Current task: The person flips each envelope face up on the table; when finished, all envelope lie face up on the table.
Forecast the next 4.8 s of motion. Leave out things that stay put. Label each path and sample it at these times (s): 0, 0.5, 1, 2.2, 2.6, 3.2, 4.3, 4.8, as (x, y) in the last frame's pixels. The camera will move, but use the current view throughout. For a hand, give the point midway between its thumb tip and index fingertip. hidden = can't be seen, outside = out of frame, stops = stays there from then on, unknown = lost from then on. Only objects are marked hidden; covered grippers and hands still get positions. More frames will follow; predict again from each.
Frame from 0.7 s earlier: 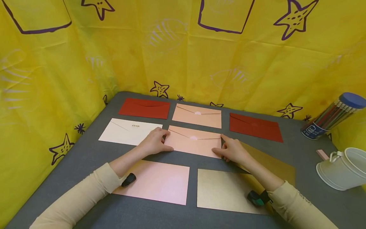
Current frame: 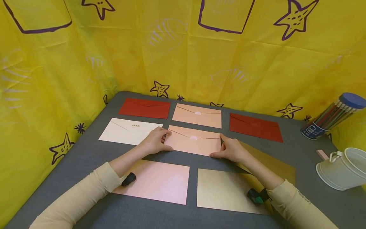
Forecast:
gold envelope: (269, 165) (269, 165) (269, 165) (260, 164) (260, 164) (260, 163) (268, 157) (268, 152)
left hand: (170, 142) (170, 142) (172, 142) (235, 159) (236, 159) (236, 160) (240, 149) (236, 147)
right hand: (213, 148) (213, 149) (219, 144) (279, 177) (278, 176) (279, 179) (294, 171) (297, 163)

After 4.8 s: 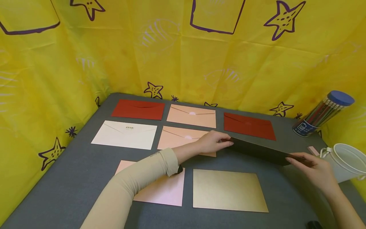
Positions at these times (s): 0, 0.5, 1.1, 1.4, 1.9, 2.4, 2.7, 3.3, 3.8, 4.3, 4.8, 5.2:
gold envelope: (261, 151) (262, 150) (254, 150) stops
pink envelope: (153, 188) (153, 188) (153, 188) (153, 188) (153, 188) (153, 188) (153, 188) (153, 188) (153, 188) (145, 179) (145, 176) (143, 165)
left hand: (230, 147) (225, 150) (224, 148) (224, 148) (224, 148) (223, 150) (211, 154) (159, 183) (131, 184) (131, 185) (123, 186) (117, 170)
right hand: (290, 161) (284, 165) (280, 158) (281, 157) (280, 158) (272, 154) (247, 152) (188, 175) (173, 191) (173, 192) (171, 191) (172, 173)

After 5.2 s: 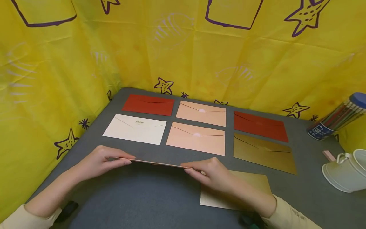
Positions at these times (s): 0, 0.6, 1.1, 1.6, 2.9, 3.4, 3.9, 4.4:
pink envelope: (157, 163) (138, 158) (121, 162) stops
left hand: (127, 165) (109, 144) (96, 146) (95, 148) (171, 160) (209, 189) unknown
right hand: (181, 170) (169, 157) (152, 160) (151, 159) (196, 160) (235, 187) (250, 196) (246, 195)

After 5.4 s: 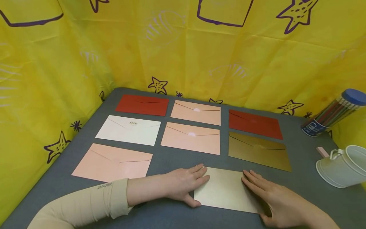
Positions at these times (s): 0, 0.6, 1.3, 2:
gold envelope: (229, 190) (230, 187) (224, 177) (193, 174)
left hand: (203, 192) (203, 194) (193, 170) (165, 155)
right hand: (246, 199) (253, 198) (246, 184) (214, 167)

